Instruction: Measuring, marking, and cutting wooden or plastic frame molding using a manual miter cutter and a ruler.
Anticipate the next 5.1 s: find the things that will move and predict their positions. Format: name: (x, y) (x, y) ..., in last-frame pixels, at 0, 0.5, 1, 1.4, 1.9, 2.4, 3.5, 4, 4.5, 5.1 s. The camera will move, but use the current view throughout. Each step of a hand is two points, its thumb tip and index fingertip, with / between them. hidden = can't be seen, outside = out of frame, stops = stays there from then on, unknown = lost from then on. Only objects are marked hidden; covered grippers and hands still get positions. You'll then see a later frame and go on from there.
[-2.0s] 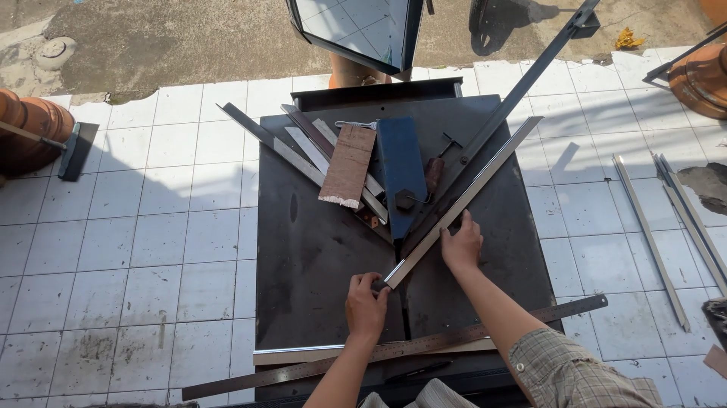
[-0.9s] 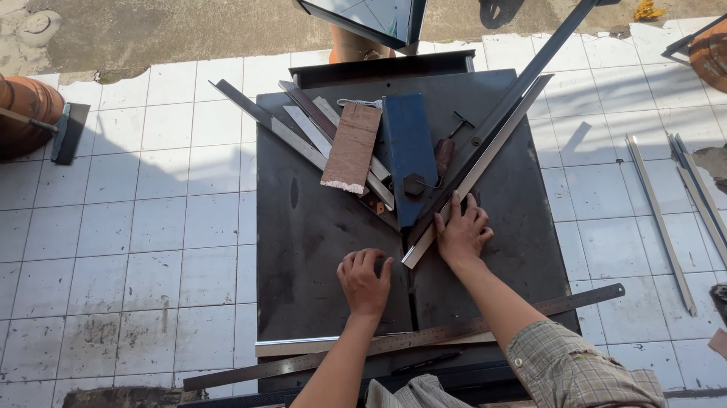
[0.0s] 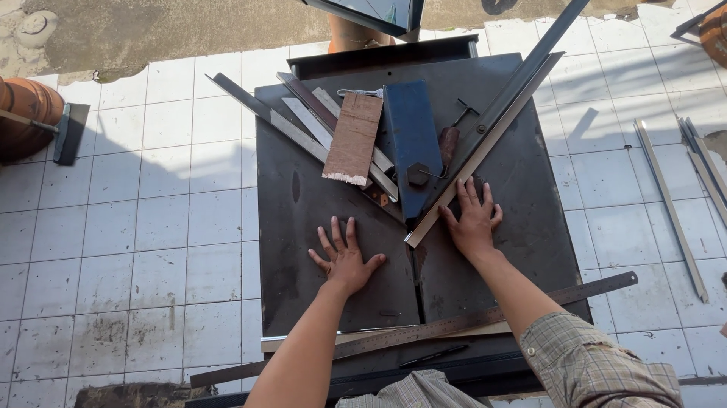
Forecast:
long beige frame molding strip with metallic edge: (485, 150) (484, 150) (479, 130) (479, 141) (481, 152) (480, 140) (488, 161) (492, 169) (484, 158) (485, 155)
left hand: (384, 255)/(351, 219) (384, 256)/(351, 220) (380, 230)/(348, 196) (381, 246)/(349, 211) (382, 257)/(349, 221) (382, 244)/(349, 209) (385, 258)/(353, 222) stops
right hand: (443, 206)/(458, 181) (440, 209)/(457, 184) (434, 184)/(453, 160) (437, 200)/(454, 175) (437, 210)/(454, 186) (436, 199)/(454, 174) (446, 216)/(446, 205) (445, 229)/(454, 218) (447, 213)/(459, 197) (439, 215)/(453, 188)

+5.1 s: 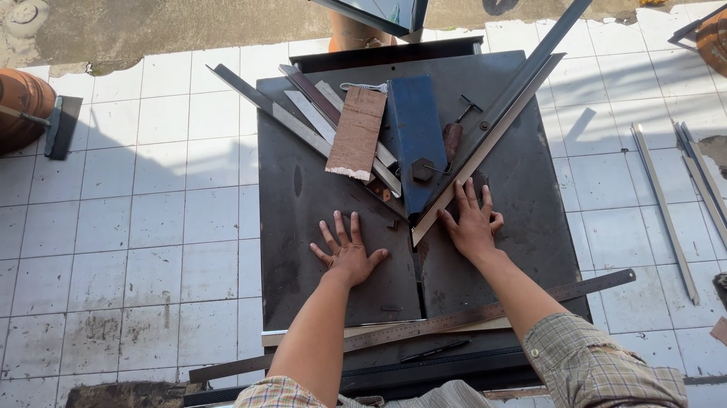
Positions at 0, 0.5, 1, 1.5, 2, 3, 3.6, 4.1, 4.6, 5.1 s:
long beige frame molding strip with metallic edge: (487, 148) (487, 146) (485, 129) (483, 128) (490, 146) (488, 150) (490, 137) (487, 143) (484, 139) (479, 110)
left hand: (386, 249)/(354, 212) (385, 248)/(353, 212) (384, 229)/(352, 195) (384, 227)/(353, 192) (386, 245)/(354, 210) (385, 246)/(354, 210) (386, 244)/(353, 207) (385, 244)/(354, 208) (383, 243)/(352, 207) (380, 209)/(349, 176)
right hand: (441, 208)/(455, 182) (439, 208)/(455, 181) (437, 192)/(454, 166) (437, 188)/(454, 162) (445, 212)/(447, 196) (437, 214)/(446, 196) (446, 197)/(462, 167) (441, 202)/(457, 177) (437, 201)/(455, 177) (433, 169)/(449, 145)

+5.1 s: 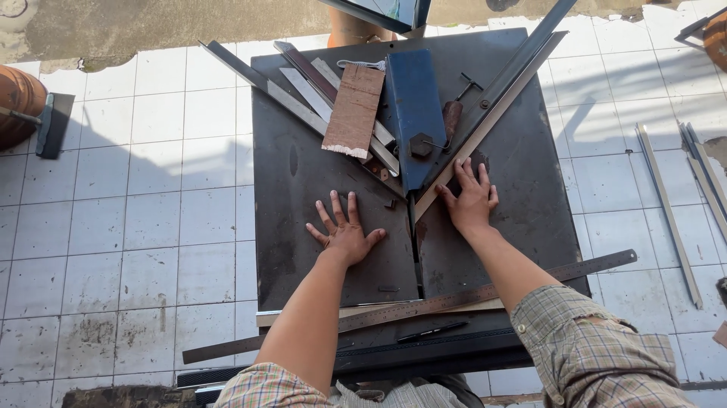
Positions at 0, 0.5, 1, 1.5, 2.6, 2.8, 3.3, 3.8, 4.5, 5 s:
long beige frame molding strip with metallic edge: (490, 127) (496, 150) (499, 162) (495, 158) (494, 151) (495, 151) (494, 149) (490, 124) (495, 155) (503, 164)
left hand: (385, 231)/(352, 195) (389, 257)/(356, 218) (388, 258)/(355, 219) (388, 258)/(356, 218) (387, 255)/(355, 217) (388, 256)/(355, 218) (387, 255)/(355, 217) (385, 227)/(352, 192) (389, 257)/(356, 219) (387, 257)/(356, 219)
right hand: (440, 187)/(457, 162) (445, 212)/(463, 187) (442, 227)/(448, 221) (438, 220)/(445, 214) (439, 217)/(455, 190) (440, 218)/(456, 190) (439, 217)/(455, 189) (435, 190)/(452, 164) (444, 218)/(451, 199) (442, 228)/(448, 220)

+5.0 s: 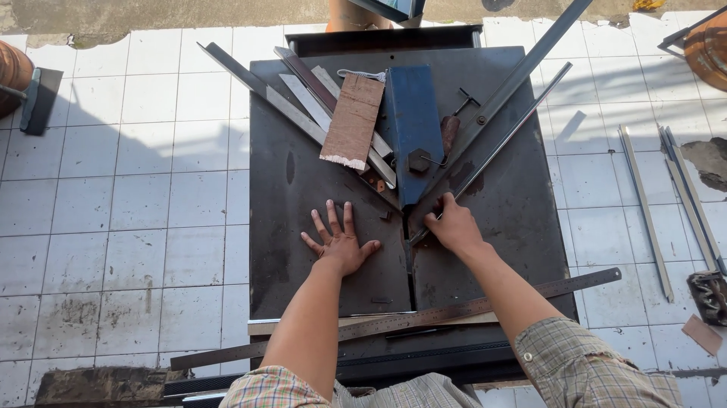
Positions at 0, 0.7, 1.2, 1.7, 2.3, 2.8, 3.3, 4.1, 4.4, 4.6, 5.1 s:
long beige frame molding strip with metallic edge: (491, 153) (485, 145) (486, 139) (483, 139) (479, 116) (481, 129) (488, 145) (487, 141) (484, 136) stops
left hand: (377, 239)/(347, 202) (377, 239)/(347, 201) (377, 238)/(347, 200) (377, 237)/(346, 200) (375, 211)/(344, 175) (376, 225)/(345, 188) (377, 237)/(346, 199) stops
right hand: (431, 214)/(437, 207) (437, 205)/(446, 187) (434, 201)/(447, 175) (428, 203)/(444, 176) (426, 178)/(442, 151) (427, 192)/(444, 165) (433, 207)/(432, 199) (428, 201)/(432, 193) (439, 195)/(448, 174) (435, 196)/(446, 173) (428, 202)/(442, 177)

